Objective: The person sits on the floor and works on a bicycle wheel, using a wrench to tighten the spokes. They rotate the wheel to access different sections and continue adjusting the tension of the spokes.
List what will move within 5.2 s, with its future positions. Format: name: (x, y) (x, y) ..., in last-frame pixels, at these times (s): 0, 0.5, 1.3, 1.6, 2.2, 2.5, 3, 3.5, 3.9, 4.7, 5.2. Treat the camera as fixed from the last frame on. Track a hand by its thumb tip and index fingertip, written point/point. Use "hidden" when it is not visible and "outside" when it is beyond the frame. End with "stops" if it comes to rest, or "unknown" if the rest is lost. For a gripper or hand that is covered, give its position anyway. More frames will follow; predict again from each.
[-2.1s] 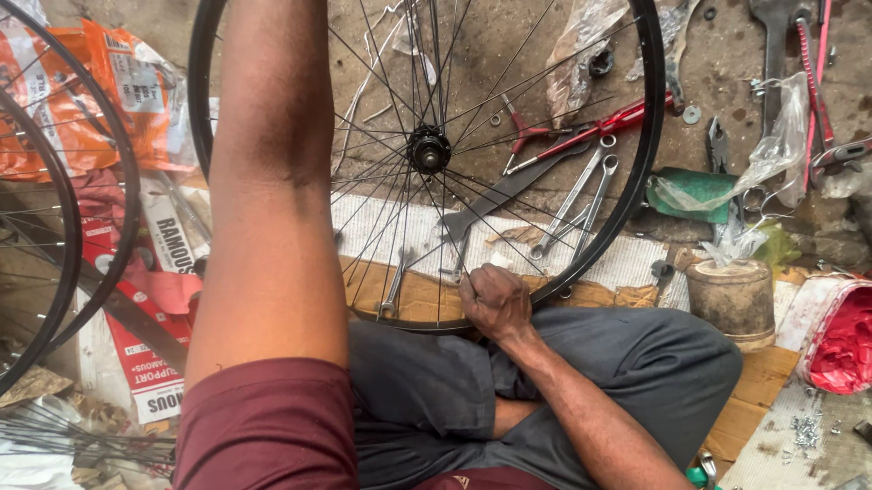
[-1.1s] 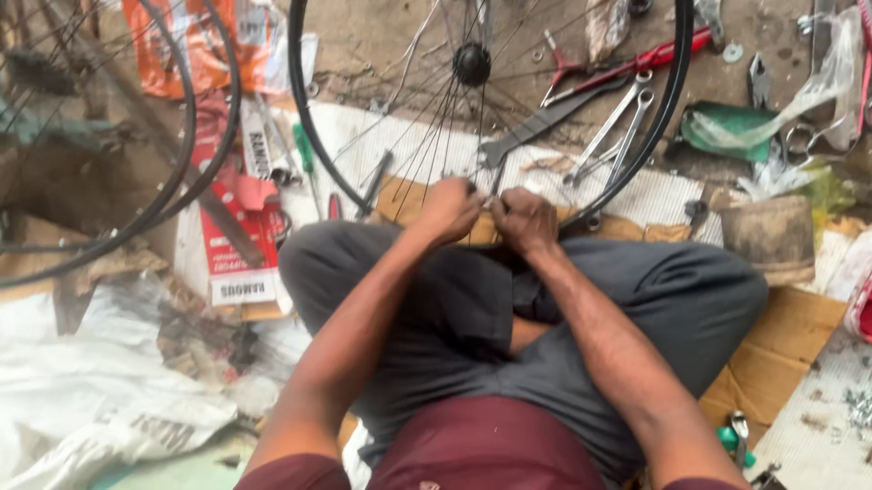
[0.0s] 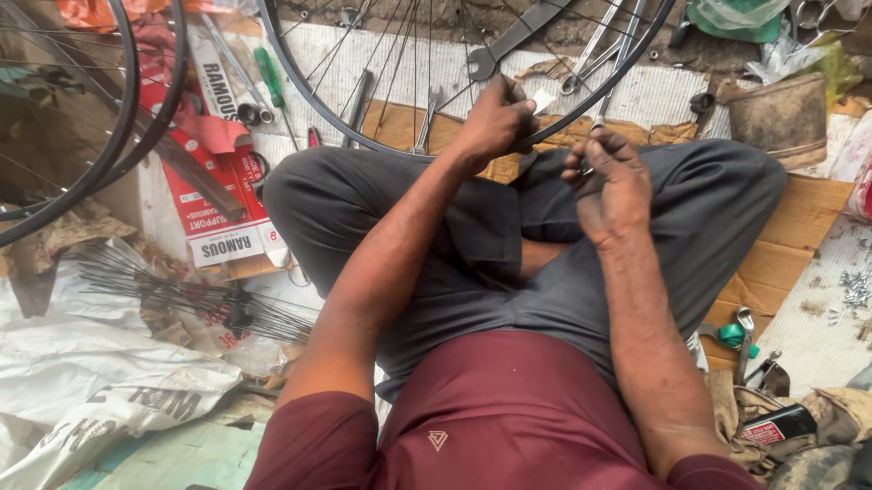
black spoked bicycle wheel: (461, 34) (450, 46) (448, 51) (455, 39) outside outside outside outside outside outside outside
small metal spoke wrench: (587, 166) (565, 163) (569, 151) (575, 145) (580, 139) (583, 136) (583, 130) (584, 133) (585, 128) (585, 121) (582, 129)
left hand: (533, 98)/(522, 100) (535, 100)/(525, 100) (537, 105)/(525, 105) (539, 113)/(521, 115) (543, 118)/(532, 124) (555, 116)/(539, 121) (556, 112)/(539, 118) (560, 112)/(544, 122) (559, 108)/(543, 115) (558, 107)/(537, 113) (546, 93)/(541, 85)
right hand: (593, 145)/(594, 137) (549, 155)/(551, 144) (536, 142)/(554, 140) (537, 141)/(558, 135) (542, 140)/(553, 128) (549, 138)/(558, 126) (551, 136)/(559, 123) (555, 135)/(561, 125) (557, 131)/(563, 121) (556, 125)/(561, 114) (554, 135)/(559, 125)

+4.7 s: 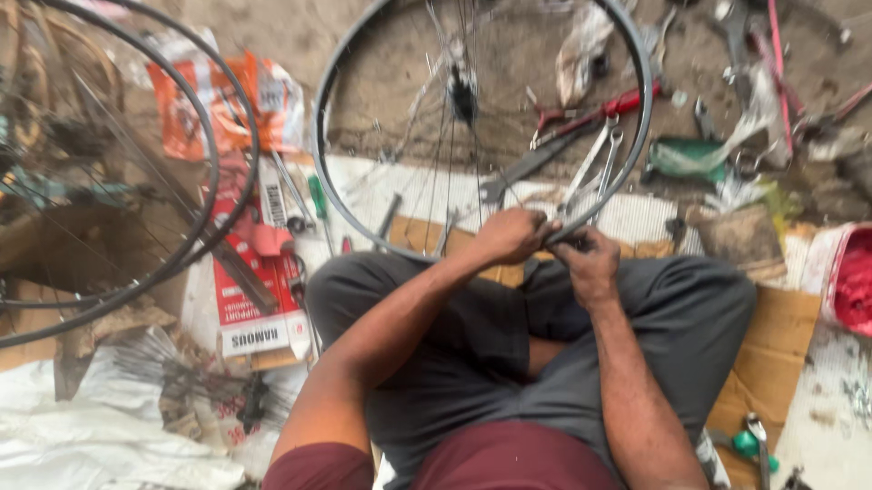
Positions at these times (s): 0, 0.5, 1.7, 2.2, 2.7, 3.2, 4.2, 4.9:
black spoked bicycle wheel: (480, 103) (475, 154) (484, 139) (471, 133) (467, 129) (462, 130) (481, 132) (483, 145)
small metal spoke wrench: (579, 244) (577, 249) (634, 200) (600, 225) (596, 228) (594, 230) (607, 211) (604, 213)
left hand: (555, 232)/(538, 236) (545, 221)/(541, 215) (503, 169)/(491, 169) (495, 138)/(485, 116) (502, 133)/(476, 104) (510, 136)/(479, 105) (521, 179)/(525, 180) (536, 209)/(533, 218)
right hand: (555, 246)/(558, 238) (554, 254)/(558, 246) (642, 173)/(644, 173) (607, 200)/(616, 200) (601, 202)/(610, 203) (597, 205)/(606, 205) (614, 192)/(620, 191) (611, 190)/(618, 186)

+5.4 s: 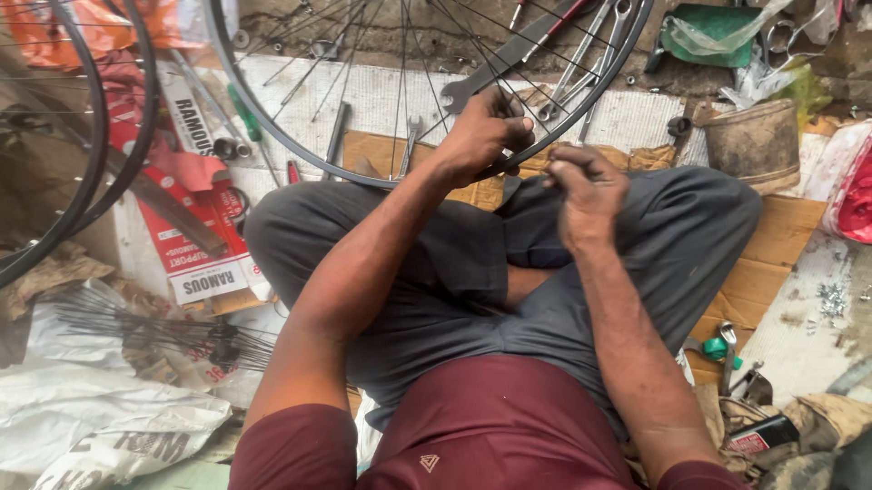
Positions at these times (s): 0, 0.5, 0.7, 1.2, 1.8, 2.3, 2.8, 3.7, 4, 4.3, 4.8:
black spoked bicycle wheel: (425, 48) (425, 57) (426, 57) (426, 49) (434, 12) outside outside outside outside outside (437, 19)
small metal spoke wrench: (559, 174) (566, 171) (572, 164) hidden hidden hidden hidden hidden hidden (581, 126) (597, 123)
left hand: (531, 117)/(519, 116) (537, 116)/(525, 117) (538, 116)/(524, 118) (535, 112)/(516, 115) (540, 133)/(536, 129) (548, 122)/(535, 118) (549, 123)/(537, 123) (554, 126)/(544, 125) (558, 122)/(543, 127) (556, 113)/(538, 115) (487, 133)/(465, 111)
right hand: (561, 160)/(566, 150) (540, 159)/(549, 154) (538, 155)/(552, 150) (533, 148)/(548, 138) (540, 147)/(549, 135) (544, 143)/(552, 129) (547, 150)/(554, 131) (551, 149)/(556, 134) (550, 147)/(556, 134) (552, 140)/(558, 128) (608, 101)/(613, 86)

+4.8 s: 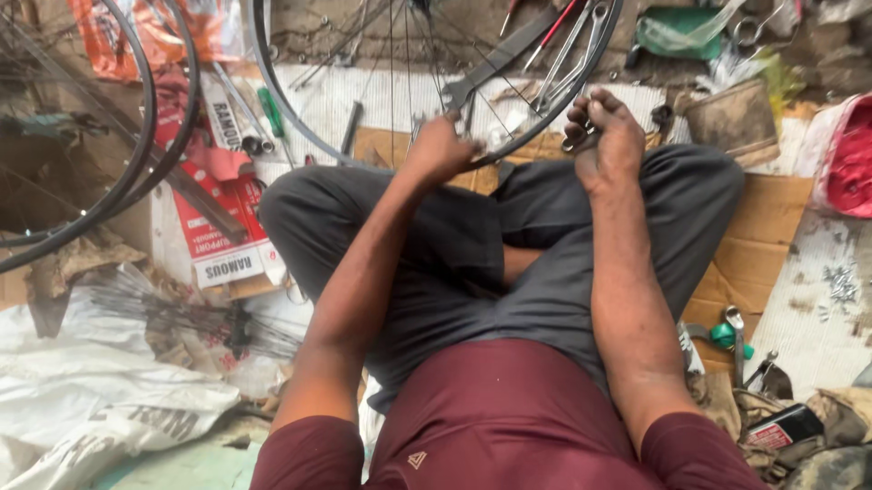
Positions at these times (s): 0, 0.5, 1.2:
black spoked bicycle wheel: (436, 41) (425, 64) (427, 50)
left hand: (484, 139)/(464, 122) (496, 123)/(491, 127) (501, 131)/(492, 133)
right hand: (594, 107)/(598, 93) (585, 92)/(585, 88) (541, 42)/(528, 30)

